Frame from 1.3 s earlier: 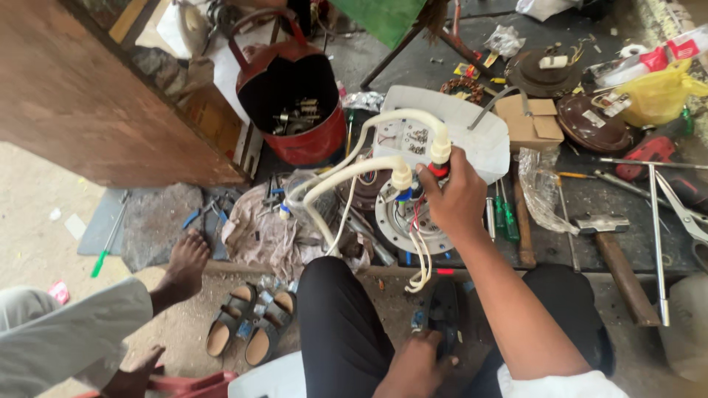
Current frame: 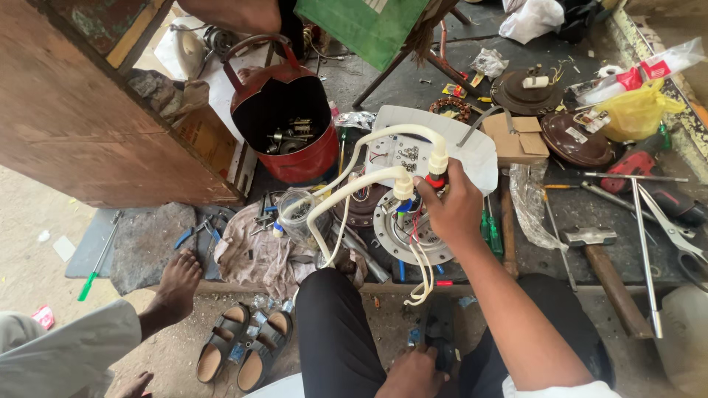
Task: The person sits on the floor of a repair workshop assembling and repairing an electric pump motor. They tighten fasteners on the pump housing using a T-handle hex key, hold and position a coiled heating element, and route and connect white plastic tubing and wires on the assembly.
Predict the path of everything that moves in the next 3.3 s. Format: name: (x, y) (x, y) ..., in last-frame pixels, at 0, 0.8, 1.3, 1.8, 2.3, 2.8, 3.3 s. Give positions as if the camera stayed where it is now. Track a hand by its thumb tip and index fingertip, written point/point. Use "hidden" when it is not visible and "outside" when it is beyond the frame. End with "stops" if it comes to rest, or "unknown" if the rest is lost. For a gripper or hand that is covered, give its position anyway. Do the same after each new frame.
round flange assembly with white tubing and wires: (413, 217) (428, 213) (421, 216) (426, 214) (420, 214) (411, 217) (413, 218)
left hand: (452, 378)/(438, 352) (198, 278)/(214, 240) (196, 277)/(213, 243) (198, 278)/(214, 245) (193, 275)/(209, 245) stops
right hand: (414, 177)/(437, 163) (432, 175)/(453, 159) (425, 182)/(447, 166) (432, 180)/(451, 165) (424, 180)/(445, 162) (412, 181)/(434, 165) (413, 181)/(435, 164)

